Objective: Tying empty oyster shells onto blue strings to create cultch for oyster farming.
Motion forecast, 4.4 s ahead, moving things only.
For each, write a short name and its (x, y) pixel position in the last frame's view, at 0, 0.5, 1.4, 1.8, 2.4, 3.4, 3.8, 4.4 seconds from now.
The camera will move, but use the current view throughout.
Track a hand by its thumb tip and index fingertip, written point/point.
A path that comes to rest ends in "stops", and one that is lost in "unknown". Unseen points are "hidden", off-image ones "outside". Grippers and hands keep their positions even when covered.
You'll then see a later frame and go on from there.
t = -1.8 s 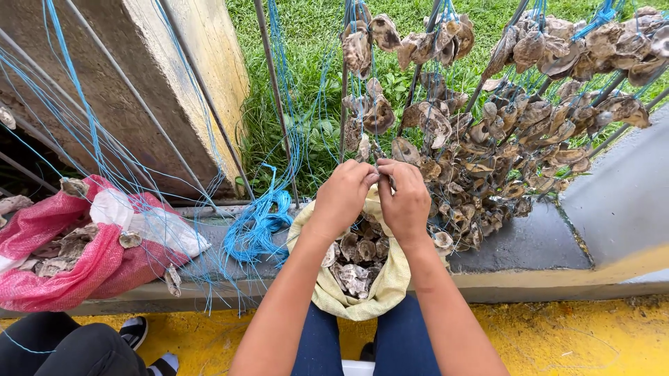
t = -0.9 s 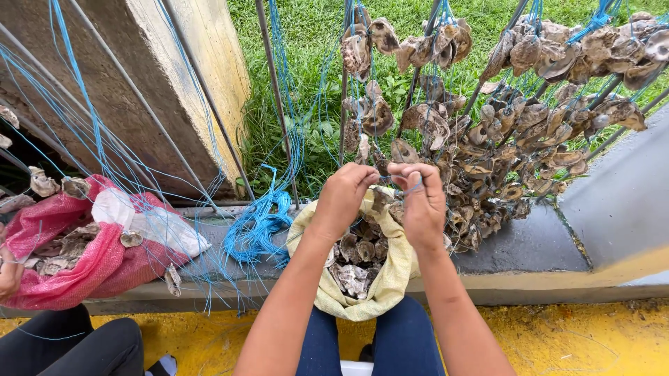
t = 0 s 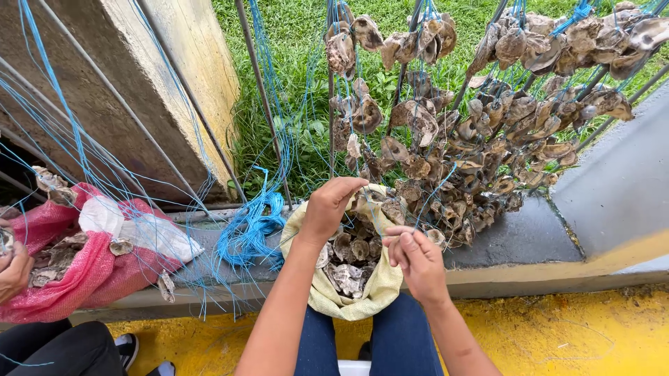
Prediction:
blue string: (422, 212) (406, 216) (395, 230) (387, 231) (386, 222) (377, 236) (409, 235) (419, 232)
small white oyster shell: hidden (363, 210) (362, 213) (357, 220) (355, 222) (345, 218) stops
left hand: (356, 191)/(363, 180) (359, 199)/(366, 189) (362, 201)/(355, 192) (354, 205)/(347, 203) (353, 205)/(345, 204) (339, 203)/(333, 203) stops
right hand: (405, 235)/(387, 231) (386, 254)/(371, 250) (371, 267)/(362, 261) (365, 269)/(359, 263) (364, 267)/(359, 261) (428, 229)/(409, 222) (517, 221)/(496, 209) (529, 221)/(510, 228)

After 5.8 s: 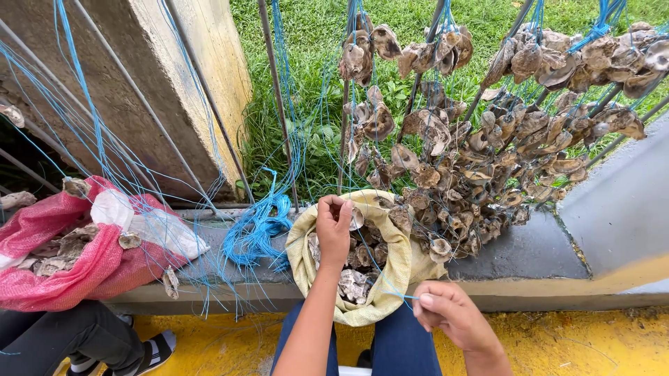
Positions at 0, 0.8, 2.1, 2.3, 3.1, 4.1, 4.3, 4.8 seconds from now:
blue string: (383, 274) (363, 303) (367, 294) (365, 291) (365, 276) stops
left hand: (348, 203)/(344, 204) (350, 202)/(346, 204) (361, 203)/(356, 204) (360, 203)/(354, 204) (366, 204)/(362, 201) stops
right hand: (426, 297)/(421, 312) (389, 305)/(391, 320) (385, 302)/(387, 313) (380, 301)/(382, 312) (359, 315)/(365, 315) stops

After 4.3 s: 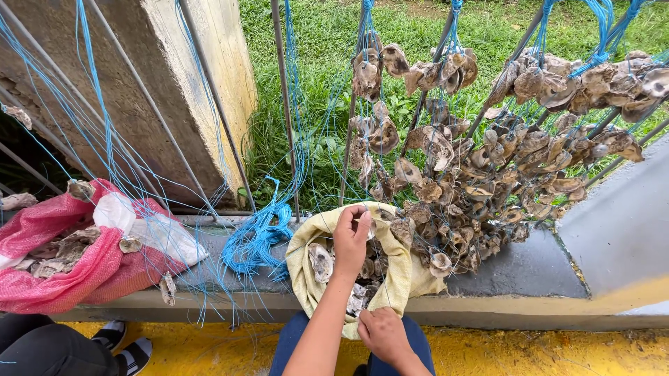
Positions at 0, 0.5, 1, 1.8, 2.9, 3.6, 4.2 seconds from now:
small white oyster shell: (369, 230) (369, 231) (367, 227) (368, 230) (368, 232) (371, 230) (373, 170)
left hand: (368, 215)/(368, 213) (367, 215)/(368, 214) (366, 212)/(366, 210) (366, 215)/(359, 199) (364, 215)/(366, 210) (365, 214)/(329, 188) (345, 192)/(337, 186)

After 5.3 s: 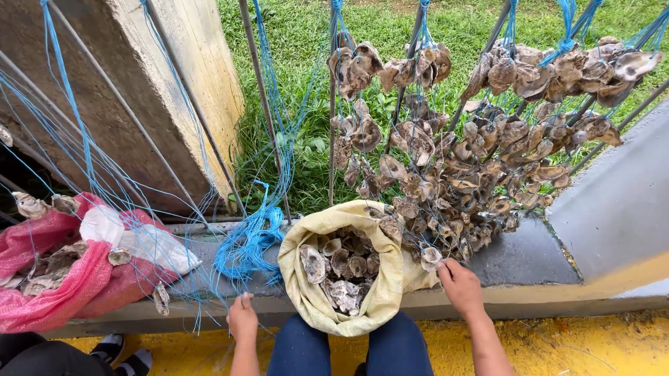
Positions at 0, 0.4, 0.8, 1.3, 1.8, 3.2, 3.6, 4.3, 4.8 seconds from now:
blue string: (247, 297) (348, 255) (348, 261) (339, 278) (357, 281) (366, 257) (372, 250) (364, 264) (364, 258)
large pale oyster shell: (313, 263) (313, 263) (309, 264) (309, 263) (335, 253) (345, 292) stops
left hand: (245, 293)/(250, 296) (286, 275)/(247, 263) (314, 281)/(301, 266) (312, 273)/(296, 261) (325, 257)/(316, 251) (349, 308)/(345, 305) stops
right hand: (440, 265)/(441, 265) (386, 273)/(385, 268) (371, 291)/(370, 285) (363, 281)/(357, 271) (366, 283)/(361, 272) (409, 303)/(414, 290) (401, 309)/(408, 294) stops

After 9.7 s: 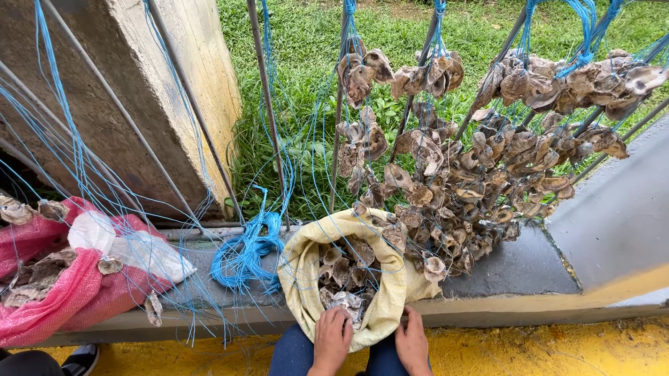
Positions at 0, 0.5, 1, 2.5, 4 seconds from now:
blue string: (364, 268) (364, 267) (365, 268) (406, 240) (369, 280)
large pale oyster shell: (347, 304) (346, 303) (347, 303) (347, 300) (349, 274)
left hand: (349, 322)/(346, 319) (350, 323)/(347, 319) (350, 323)/(347, 319) (241, 245)/(234, 230) (362, 319)/(362, 313)
right hand: (398, 323)/(404, 306) (398, 322)/(404, 307) (398, 323)/(405, 306) (447, 291)/(439, 276) (383, 290)/(383, 283)

